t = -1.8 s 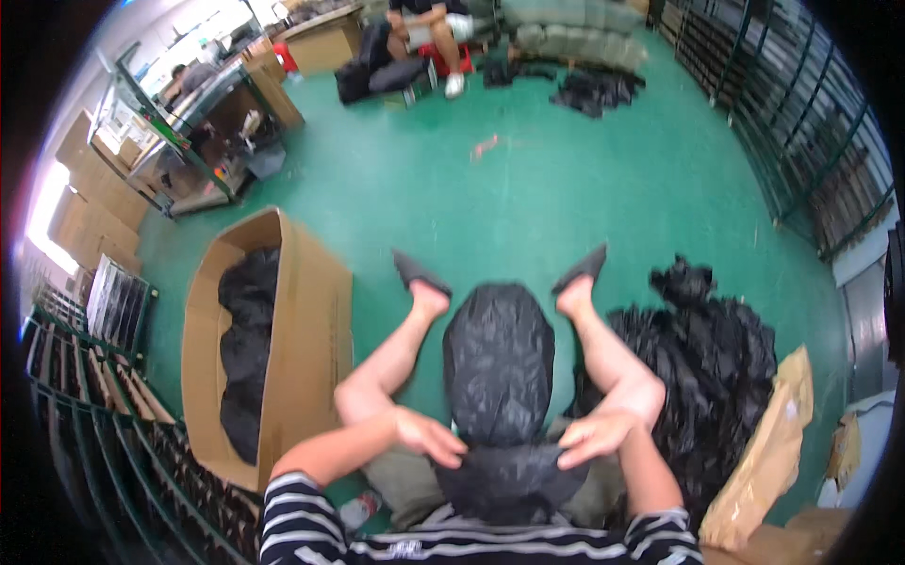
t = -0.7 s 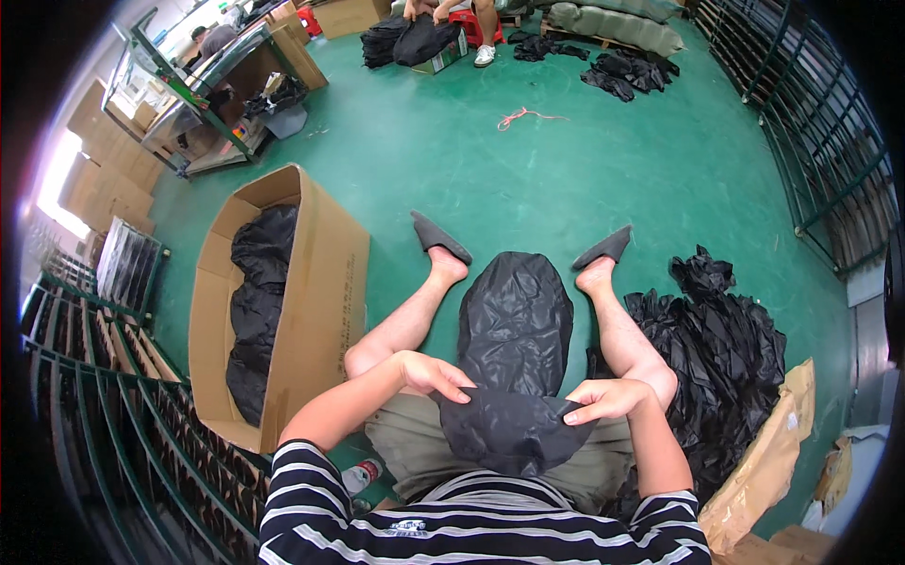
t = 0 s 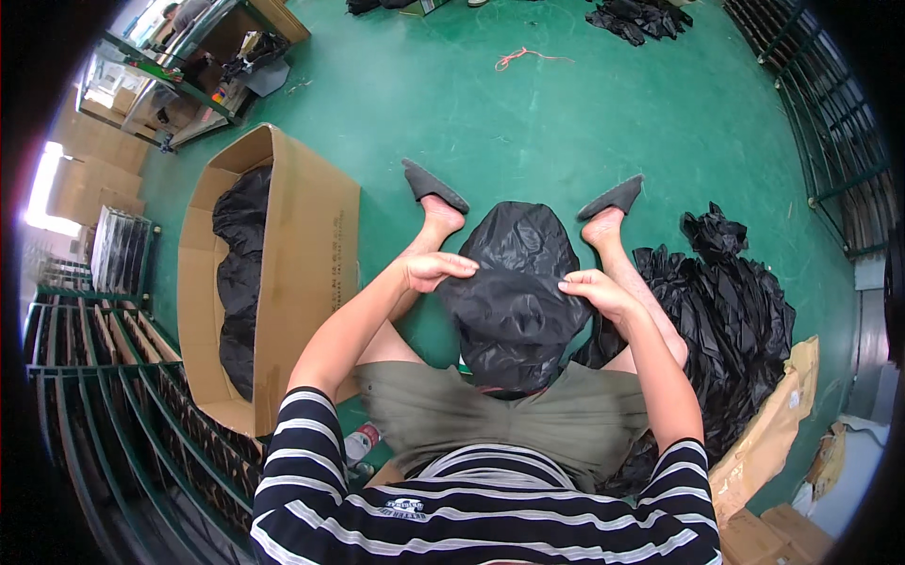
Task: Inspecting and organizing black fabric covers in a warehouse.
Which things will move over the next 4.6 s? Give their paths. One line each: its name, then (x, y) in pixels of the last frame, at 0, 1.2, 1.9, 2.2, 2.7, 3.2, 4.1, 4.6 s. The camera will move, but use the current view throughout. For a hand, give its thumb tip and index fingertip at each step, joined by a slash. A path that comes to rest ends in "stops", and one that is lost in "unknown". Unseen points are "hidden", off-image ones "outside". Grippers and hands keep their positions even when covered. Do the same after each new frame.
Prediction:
black fabric cover: (515, 305) (521, 294) (522, 286) (522, 292) stops
left hand: (467, 270)/(478, 271) (468, 240)/(464, 239) (467, 271)/(468, 282) (462, 290)/(462, 300) (459, 297)/(459, 310) (463, 297)/(459, 312) (462, 299)/(458, 311) (500, 290)/(480, 260)
right hand: (559, 284)/(562, 296) (583, 259)/(588, 259) (578, 301)/(588, 285) (575, 314)/(585, 297) (564, 327)/(576, 310) (563, 337)/(575, 316) (497, 355)/(506, 314) (497, 387)/(491, 345)

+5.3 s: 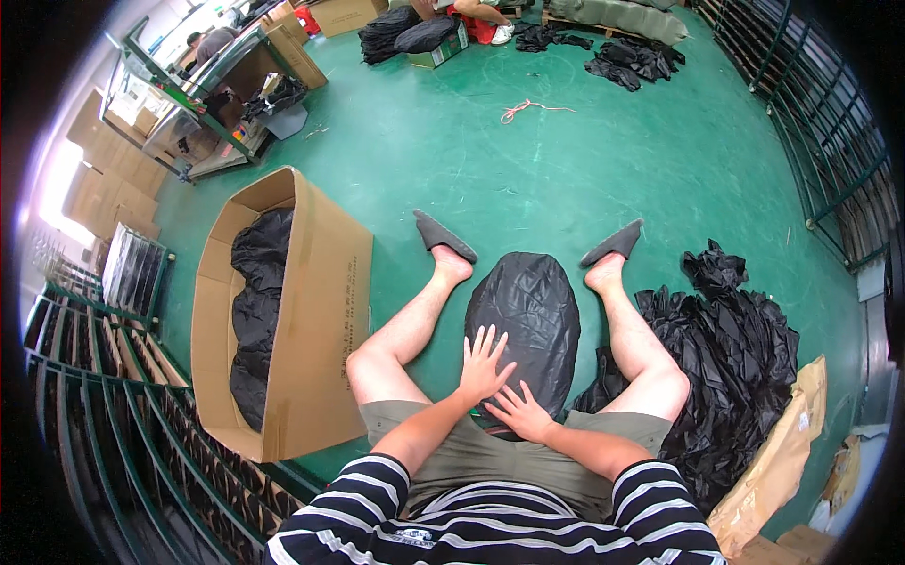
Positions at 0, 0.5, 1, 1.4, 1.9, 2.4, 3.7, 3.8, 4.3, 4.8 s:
right hand: (504, 425)/(487, 406) (500, 418)/(500, 375) unknown

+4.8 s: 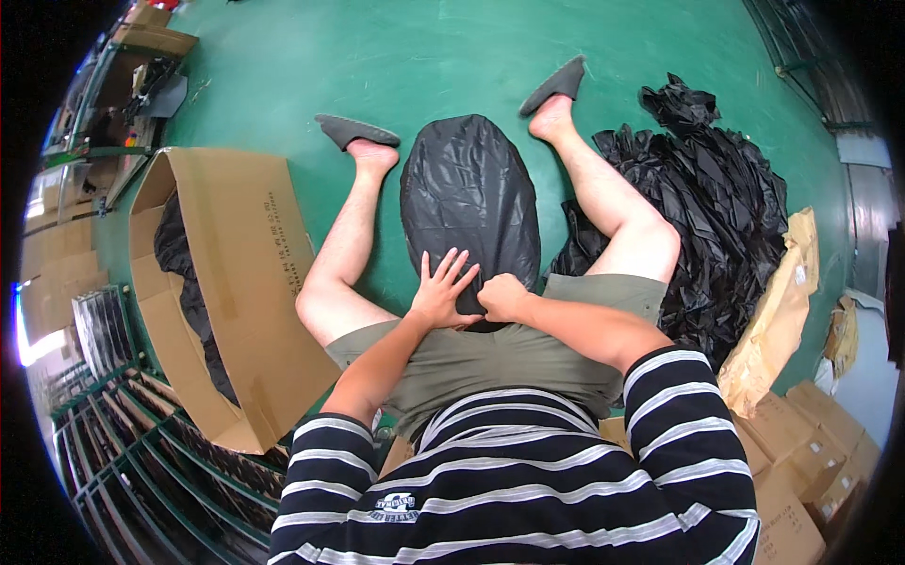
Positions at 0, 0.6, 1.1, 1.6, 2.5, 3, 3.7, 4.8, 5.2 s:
black fabric cover: hidden hidden hidden hidden hidden hidden hidden (748, 306) (652, 165)
left hand: (479, 319)/(478, 267) (479, 312)/(479, 285) (478, 314)/(479, 282) (480, 314)/(477, 289) (490, 311)/(488, 282) (493, 309)/(492, 280) (490, 312)/(488, 281) (483, 313)/(479, 285) (498, 303)/(485, 255)
right hand: (491, 314)/(495, 305) (488, 309)/(487, 298) (708, 238)/(711, 238) (729, 289)/(745, 284) (762, 215)/(760, 234) (791, 226)/(786, 240) (648, 176)/(668, 154) (753, 329)/(742, 335) (678, 189)/(664, 188)

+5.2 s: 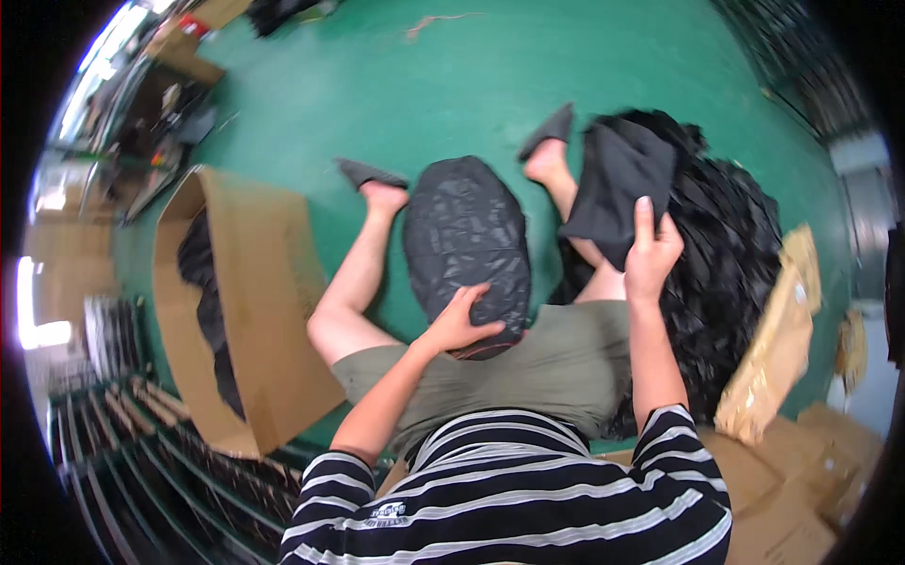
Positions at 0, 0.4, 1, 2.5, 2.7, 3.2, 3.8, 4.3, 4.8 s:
black fabric cover: (622, 186) (407, 284) (501, 289) (503, 327) (511, 343) (512, 382) (479, 388) (487, 411) (476, 437)
left hand: (493, 328)/(481, 285) (377, 271)/(401, 254) (507, 348)/(519, 280) (404, 335)/(420, 297) (457, 352)/(445, 267) (406, 332)/(437, 343) (408, 391)/(441, 397) (396, 430)/(424, 432) (377, 437)/(410, 462)
right hand: (647, 205)/(636, 207) (473, 269)/(482, 289) (507, 284)/(495, 275) (600, 282)/(559, 285) (594, 300)/(555, 314) (591, 343)/(600, 344) (580, 374)/(591, 360) (605, 375)/(574, 373) (602, 417)/(598, 404)

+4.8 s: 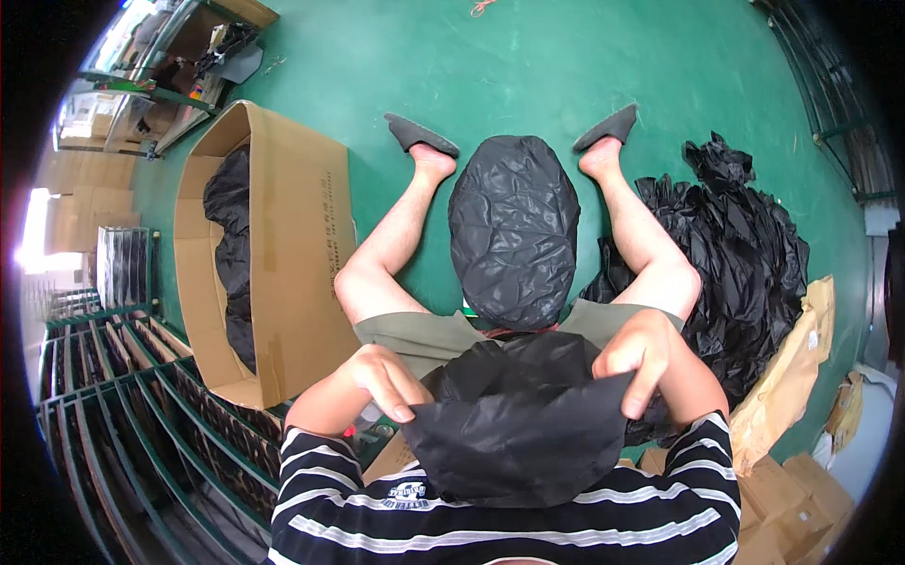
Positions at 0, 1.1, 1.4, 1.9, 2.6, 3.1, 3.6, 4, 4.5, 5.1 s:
black fabric cover: (516, 424) (510, 408) (503, 395) (506, 397) (513, 223) (516, 233) stops
left hand: (409, 411)/(440, 442) (375, 396)/(433, 411) (377, 385)/(434, 399) (392, 402)/(412, 414) (451, 161)/(457, 160) (464, 177)/(448, 170) (456, 239)/(452, 235) (457, 239)/(448, 240) (457, 248)/(454, 259) (457, 247)/(453, 259)
right hand: (642, 420)/(636, 407) (603, 356)/(595, 368) (613, 349)/(600, 357) (618, 388)/(590, 397) (575, 161)/(579, 148) (576, 181)/(584, 168) (577, 238)/(588, 221) (576, 252)/(588, 229) (571, 254)/(584, 232) (529, 307)/(539, 304)

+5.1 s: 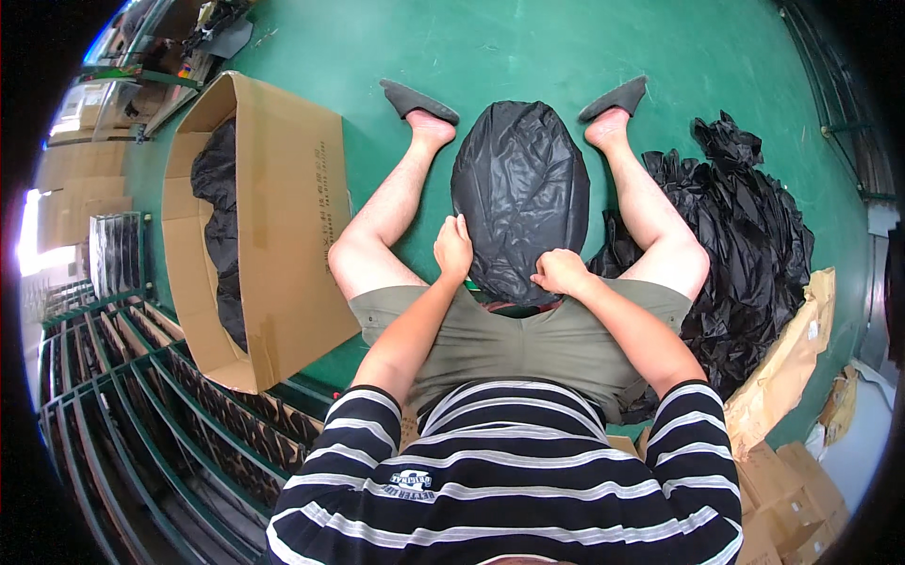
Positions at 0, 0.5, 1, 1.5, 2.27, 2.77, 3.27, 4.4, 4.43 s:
left hand: (461, 216)/(457, 229) (523, 203)/(504, 171) (517, 232)/(495, 196) (505, 188)/(473, 168) (473, 148)/(467, 143) (475, 151)/(462, 143) (473, 191)/(444, 176) (475, 216)/(457, 228) (474, 219)/(460, 232)
right hand: (536, 281)/(546, 278) (532, 293)/(545, 290) (517, 184)/(525, 172) (545, 154)/(554, 132) (567, 161)/(576, 155) (567, 162)/(576, 157) (573, 186)/(596, 191) (580, 204)/(581, 213) (579, 206)/(578, 215)

